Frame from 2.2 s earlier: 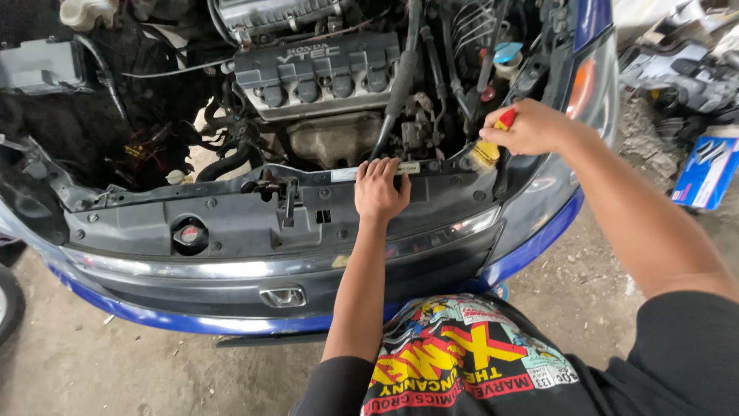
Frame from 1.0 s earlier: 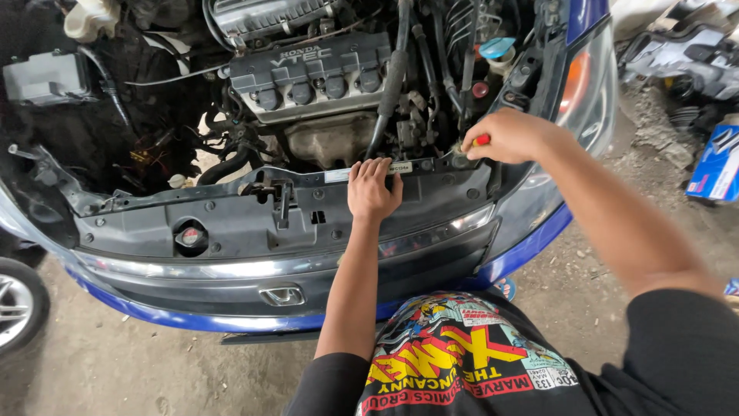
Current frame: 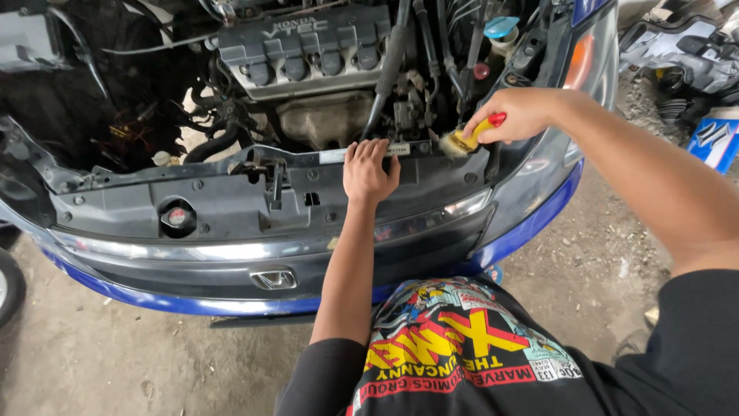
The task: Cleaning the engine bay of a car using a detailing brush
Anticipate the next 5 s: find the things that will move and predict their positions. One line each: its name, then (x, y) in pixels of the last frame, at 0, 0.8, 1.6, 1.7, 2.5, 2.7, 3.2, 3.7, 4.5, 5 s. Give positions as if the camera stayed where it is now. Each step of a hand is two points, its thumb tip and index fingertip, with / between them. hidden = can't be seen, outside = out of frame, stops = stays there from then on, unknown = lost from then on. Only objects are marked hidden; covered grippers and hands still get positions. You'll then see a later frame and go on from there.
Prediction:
yellow brush with red handle tip: (473, 133) (485, 120) (449, 128) (454, 128) (473, 138) (456, 127) (471, 122) (453, 134) (466, 120) (512, 124)
right hand: (488, 144)/(472, 141) (477, 115)/(471, 117) (456, 139)/(442, 136) (464, 140)/(449, 136) (465, 152)/(466, 149) (453, 126)/(449, 121) (475, 118)/(472, 124) (449, 130)/(450, 136) (461, 128)/(466, 123) (499, 113)/(507, 129)

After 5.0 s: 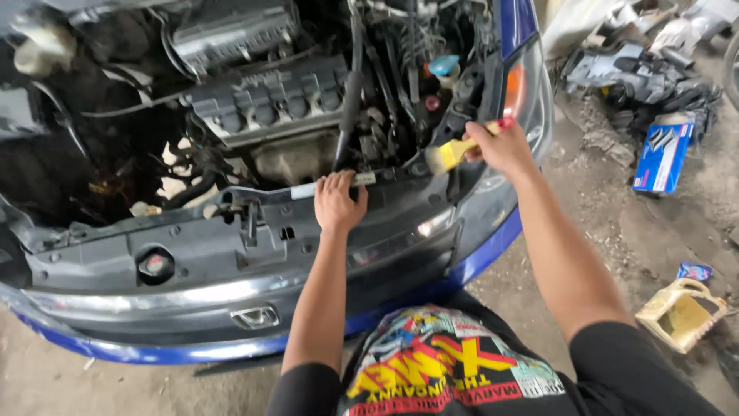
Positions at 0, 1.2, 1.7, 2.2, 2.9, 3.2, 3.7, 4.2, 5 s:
yellow brush with red handle tip: (468, 146) (476, 164) (528, 125) (516, 148) (450, 207) (434, 218) (371, 250) (349, 237) (385, 193)
left hand: (361, 185)/(354, 174) (354, 176)/(355, 177) (352, 176)/(353, 179) (353, 177)/(353, 178) (354, 178)/(352, 179) (354, 179)/(353, 178) (342, 171)/(351, 175) (327, 166)/(337, 171) (311, 168)/(327, 174)
right hand: (454, 136)/(464, 150) (471, 149)/(481, 160) (521, 117)/(527, 124) (513, 139)/(518, 150) (443, 213)/(449, 212) (427, 220)/(429, 216) (363, 249)/(369, 249) (340, 226)/(348, 237) (376, 180)/(382, 184)

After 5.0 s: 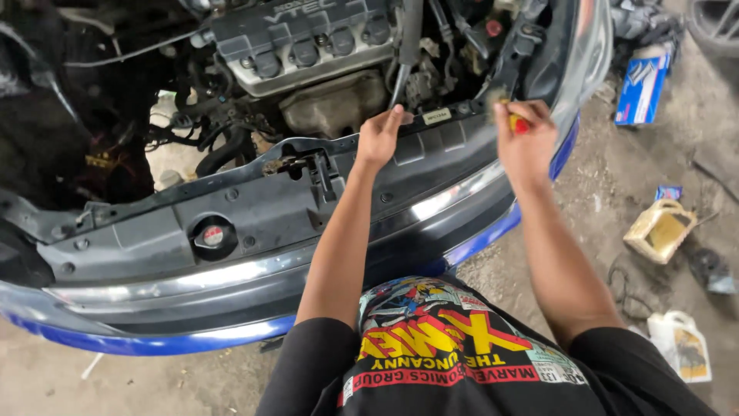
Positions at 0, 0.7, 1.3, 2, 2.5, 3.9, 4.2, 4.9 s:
yellow brush with red handle tip: (510, 117) (520, 128) (494, 173) (462, 171) (445, 143) (420, 116) (418, 87) (394, 51)
left hand: (403, 102)/(411, 111) (404, 109)/(413, 119) (406, 110)/(414, 118) (406, 113)/(410, 120) (412, 119)/(411, 119) (327, 93)/(359, 91) (354, 86)/(378, 84) (343, 94)/(360, 79)
right hand: (499, 104)/(505, 108) (500, 121)/(508, 119) (477, 170)/(482, 170) (461, 161)/(461, 167) (435, 151)/(438, 142) (409, 116)/(415, 111) (405, 92)/(408, 88) (388, 59)/(391, 55)

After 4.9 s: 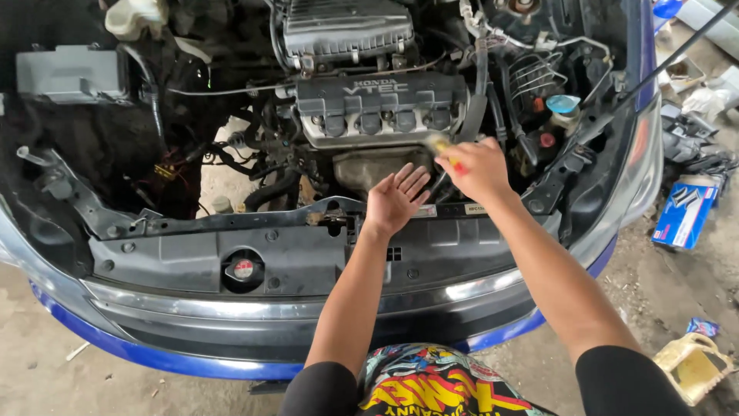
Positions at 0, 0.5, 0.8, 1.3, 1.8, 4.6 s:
yellow brush with red handle tip: (447, 155) (463, 145) (426, 123) (393, 150) (388, 156) (413, 153)
left hand: (392, 174)/(410, 164) (422, 186)/(422, 178) (477, 206)/(457, 198) (459, 226)/(459, 205) (478, 250)/(484, 258) (484, 255)/(487, 251)
right hand: (440, 160)/(443, 157) (454, 143)/(464, 137) (421, 123)/(421, 119) (389, 151)/(387, 150) (390, 158)/(386, 158) (407, 153)/(412, 158)

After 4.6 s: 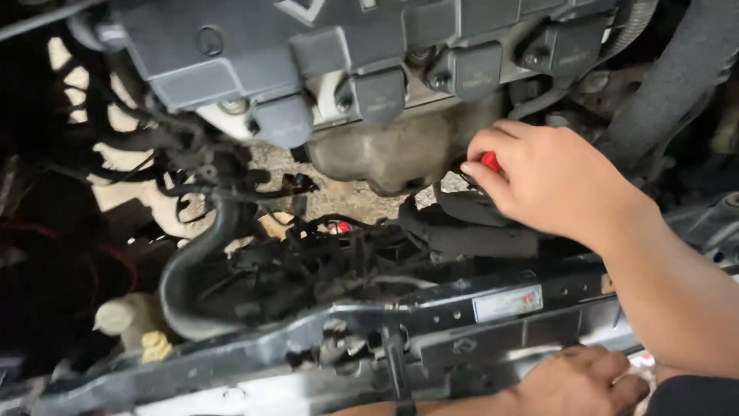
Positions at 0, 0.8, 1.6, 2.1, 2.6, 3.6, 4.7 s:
yellow brush with red handle tip: (487, 162) (468, 181) hidden hidden hidden hidden (489, 140)
left hand: (633, 397)/(637, 381) (398, 138)/(376, 36) (381, 122)/outside (348, 97)/outside (353, 102)/outside (355, 101)/outside (352, 103)/outside
right hand: (474, 167)/(482, 168) (463, 187)/(474, 189) (459, 183)/(474, 186) (470, 174)/(481, 178) (459, 202)/(467, 206) (466, 170)/(484, 172) (486, 148)/(483, 127)

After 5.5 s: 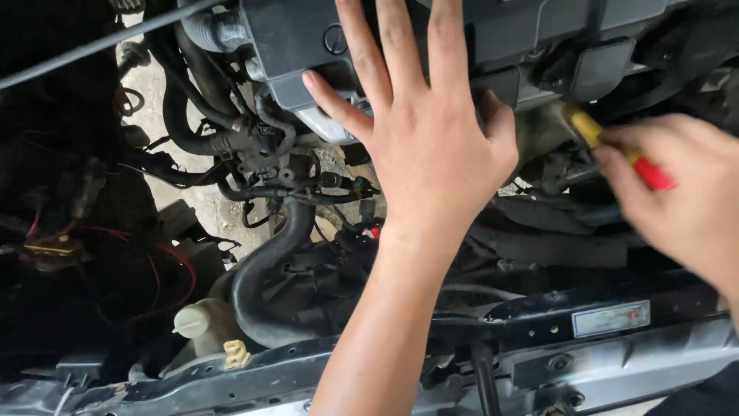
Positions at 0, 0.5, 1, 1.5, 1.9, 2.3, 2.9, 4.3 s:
yellow brush with red handle tip: (612, 148) (602, 148) (554, 207) (633, 172) (729, 205) outside outside outside
left hand: (486, 116)/outside (494, 118)/outside (493, 110)/outside (493, 111)/outside (498, 114)/outside (493, 114)/outside (586, 172)/(608, 71) (589, 171)/(615, 73)
right hand: (589, 156)/(591, 149) (583, 163)/(595, 152) (539, 219)/(544, 213) (596, 181)/(612, 193) (645, 239)/(705, 251) outside outside outside

